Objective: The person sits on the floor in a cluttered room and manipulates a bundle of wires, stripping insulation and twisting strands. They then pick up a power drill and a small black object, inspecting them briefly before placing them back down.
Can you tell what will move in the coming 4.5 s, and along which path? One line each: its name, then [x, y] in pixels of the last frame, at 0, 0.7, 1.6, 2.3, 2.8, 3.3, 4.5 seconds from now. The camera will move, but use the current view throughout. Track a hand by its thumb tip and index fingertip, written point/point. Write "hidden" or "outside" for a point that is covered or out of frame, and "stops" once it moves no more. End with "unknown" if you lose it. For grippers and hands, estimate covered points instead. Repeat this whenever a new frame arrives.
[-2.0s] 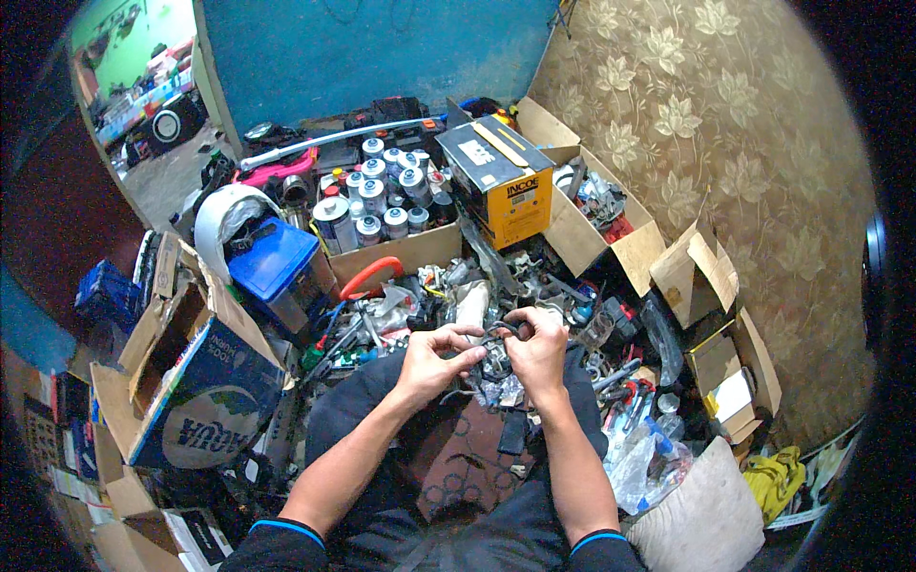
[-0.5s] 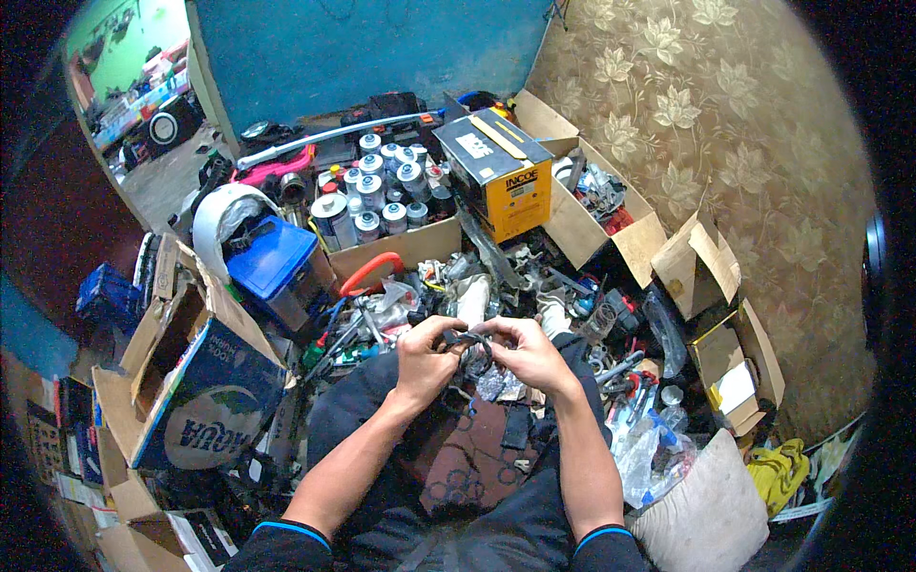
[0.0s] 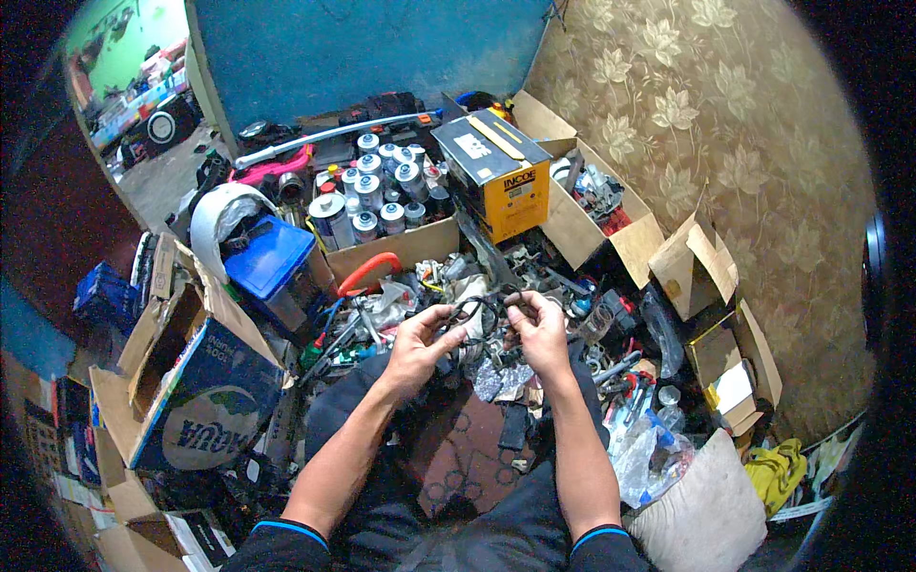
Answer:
black wire bundle: [484, 306] [501, 318] [472, 337] [458, 312] [453, 313] [453, 327] [465, 340]
left hand: [461, 327]/[462, 315] [474, 334]/[479, 321] [464, 342]/[463, 326] [437, 310]/[444, 305] [421, 304]/[438, 311] [442, 317]/[457, 329] [456, 323]/[463, 327]
right hand: [509, 310]/[509, 299] [545, 291]/[535, 297] [500, 332]/[497, 323] [512, 311]/[519, 300] [478, 320]/[469, 304] [477, 345]/[465, 320] [477, 340]/[474, 335]

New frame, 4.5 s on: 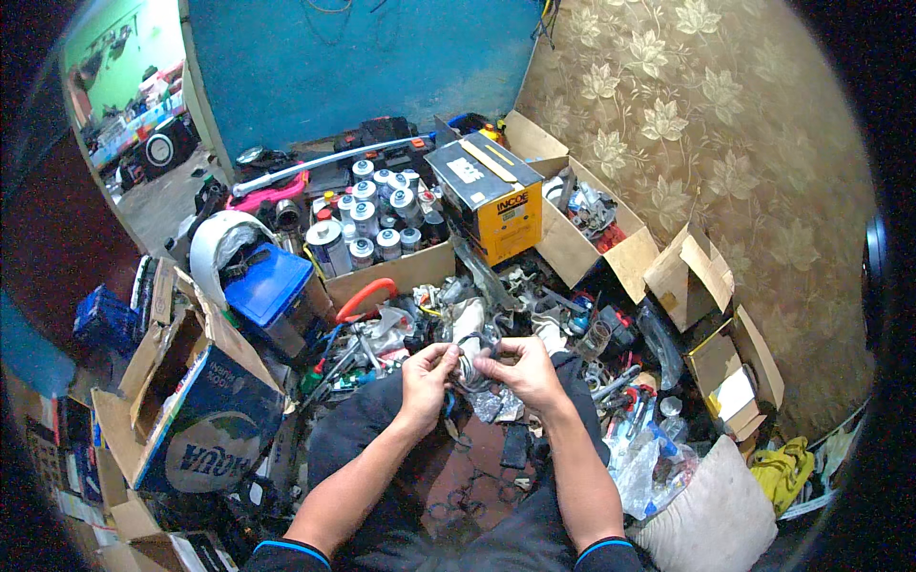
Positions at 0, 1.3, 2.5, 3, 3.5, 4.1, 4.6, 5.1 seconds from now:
black wire bundle: [465, 363] [461, 328] [448, 340] [440, 357] [469, 350] [444, 381] [464, 355] [469, 351]
left hand: [456, 346]/[463, 351] [385, 322]/[394, 342] [398, 329]/[407, 334] [392, 329]/[404, 335] [430, 335]/[444, 341] [443, 345]/[446, 359] [457, 357]/[469, 352] [453, 353]/[463, 346]
right hand: [477, 363]/[474, 358] [532, 325]/[524, 354] [514, 332]/[522, 309] [471, 367]/[468, 374] [504, 333]/[498, 331] [461, 380]/[454, 372] [478, 362]/[489, 348] [485, 356]/[488, 342]

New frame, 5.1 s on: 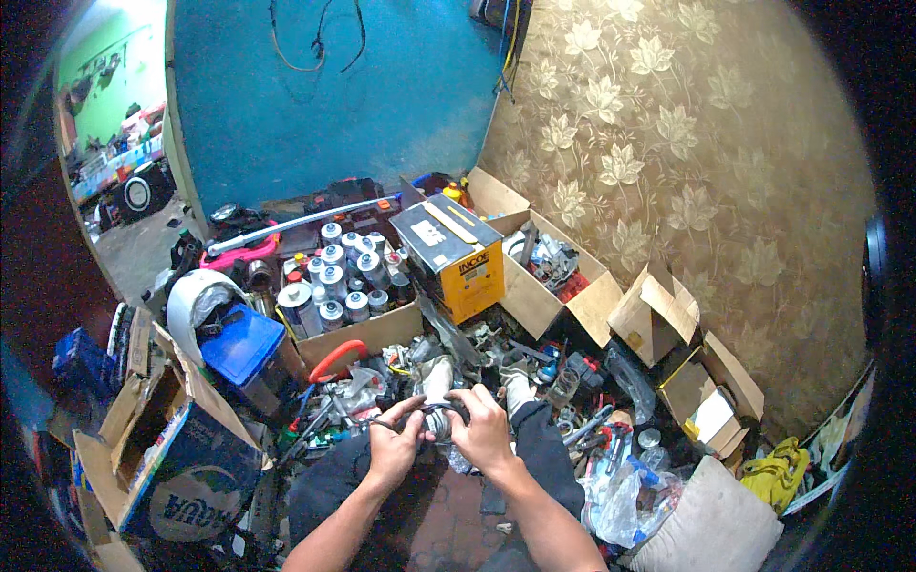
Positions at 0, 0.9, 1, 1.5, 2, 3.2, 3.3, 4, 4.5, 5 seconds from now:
black wire bundle: [435, 409] [437, 423] [427, 424] [430, 415] [448, 396] [441, 398] [438, 400] [416, 399] [434, 397] [432, 402]
left hand: [420, 411]/[429, 405] [402, 411]/[393, 407] [408, 416]/[395, 412] [400, 407]/[380, 411] [374, 391]/[377, 394] [359, 387]/[353, 383] [370, 391]/[364, 384] [379, 389]/[390, 398] [416, 409]/[424, 396] [408, 401]/[420, 418]
right hand: [451, 413]/[453, 400] [472, 398]/[476, 416] [448, 417]/[462, 430] [466, 403]/[476, 411] [528, 364]/[521, 363] [572, 355]/[562, 355] [572, 355]/[559, 357] [470, 396]/[473, 392] [443, 421]/[446, 383] [449, 419]/[442, 386]

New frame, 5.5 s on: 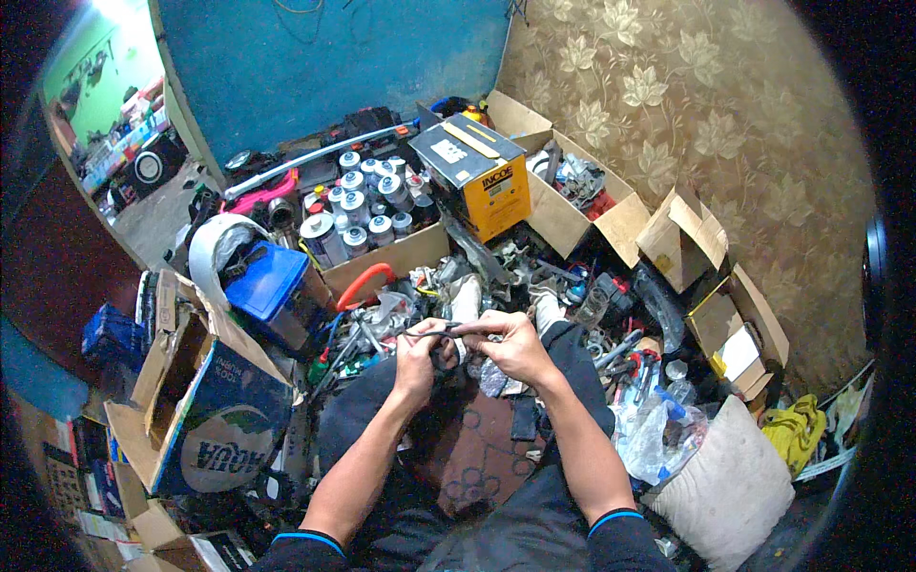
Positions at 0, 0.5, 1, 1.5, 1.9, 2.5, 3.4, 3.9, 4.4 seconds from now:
black wire bundle: [448, 332] [470, 330] [454, 315] [445, 327] [455, 308] [445, 304] [450, 315] [452, 331] [502, 355]
left hand: [438, 325]/[451, 326] [447, 322]/[471, 333] [405, 303]/[408, 302] [389, 297]/[402, 318] [365, 294]/[382, 320] [364, 293]/[375, 309] [405, 304]/[422, 303] [433, 310]/[448, 328] [490, 336]/[494, 344]
right hand: [470, 342]/[459, 330] [472, 339]/[475, 319] [501, 304]/[490, 314] [487, 331]/[491, 349] [537, 289]/[538, 289] [560, 288]/[553, 281] [469, 321]/[462, 304] [461, 348]/[457, 327] [521, 385]/[512, 363]

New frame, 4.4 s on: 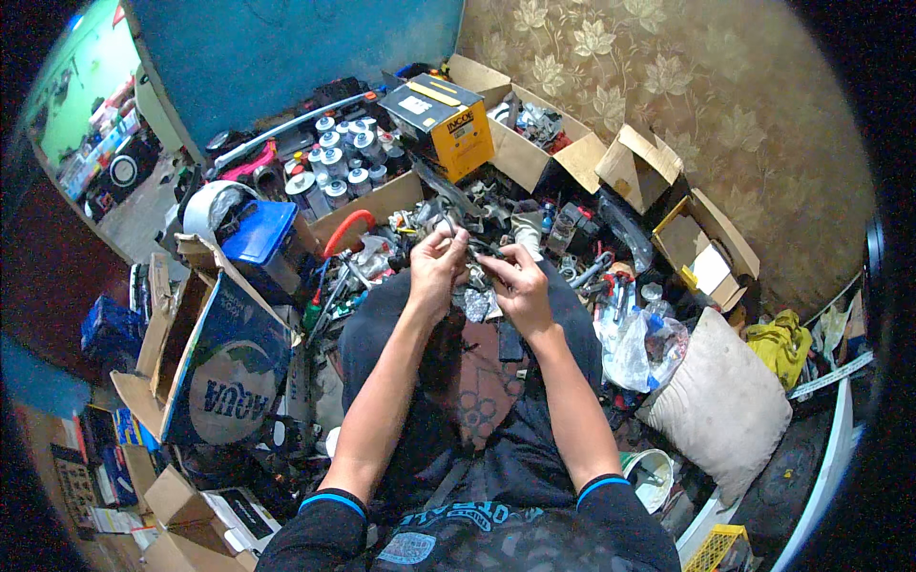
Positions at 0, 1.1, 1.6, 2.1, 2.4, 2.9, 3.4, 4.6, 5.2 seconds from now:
black wire bundle: [474, 249] [494, 359] [508, 370] [522, 372] [529, 379] [538, 385] [524, 334] [515, 339] [514, 359]
left hand: [461, 231]/[465, 239] [479, 376]/[482, 369] [499, 375]/[485, 383] [476, 350]/[480, 329] [496, 376]/[481, 369] [533, 388]/[525, 380] [474, 334]/[459, 332] [483, 299]/[489, 292] [478, 326]/[485, 324]
right hand: [495, 278]/[483, 254] [509, 363]/[513, 351] [518, 391]/[509, 371] [625, 379]/[593, 408] [601, 390]/[585, 417] [558, 408]/[557, 414] [601, 362]/[588, 380] [535, 347]/[533, 341] [586, 332]/[585, 322]

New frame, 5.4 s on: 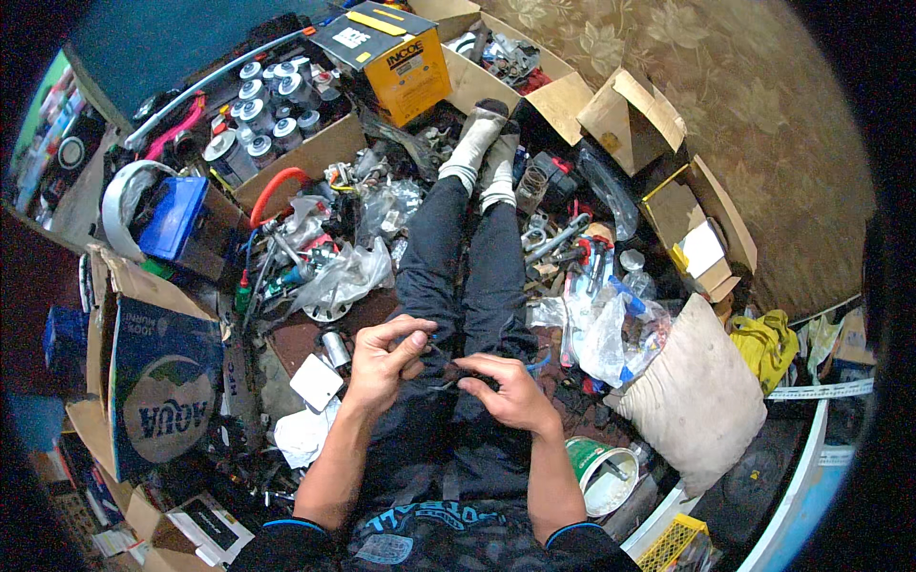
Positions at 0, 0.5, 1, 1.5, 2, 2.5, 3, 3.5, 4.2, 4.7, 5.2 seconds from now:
black wire bundle: [448, 369] [438, 356] [465, 346] [460, 382] [463, 380] [477, 369] [471, 375] [478, 379] [477, 375] [491, 385] [454, 370]
left hand: [424, 335]/[435, 329] [374, 329]/[382, 314] [434, 347]/[446, 343] [448, 354]/[447, 351] [441, 355]/[443, 349] [458, 366]/[455, 358] [449, 368]/[450, 362] [455, 367]/[455, 362] [454, 358]/[457, 364] [442, 350]/[444, 358] [412, 343]/[413, 352]
right hand: [466, 382]/[457, 366] [516, 346]/[524, 334] [486, 360]/[494, 338] [461, 378]/[485, 345] [470, 385]/[471, 360] [473, 375]/[475, 353] [482, 375]/[479, 374] [490, 387]/[508, 390] [488, 416]/[490, 431] [543, 400]/[533, 421] [521, 409]/[504, 396]

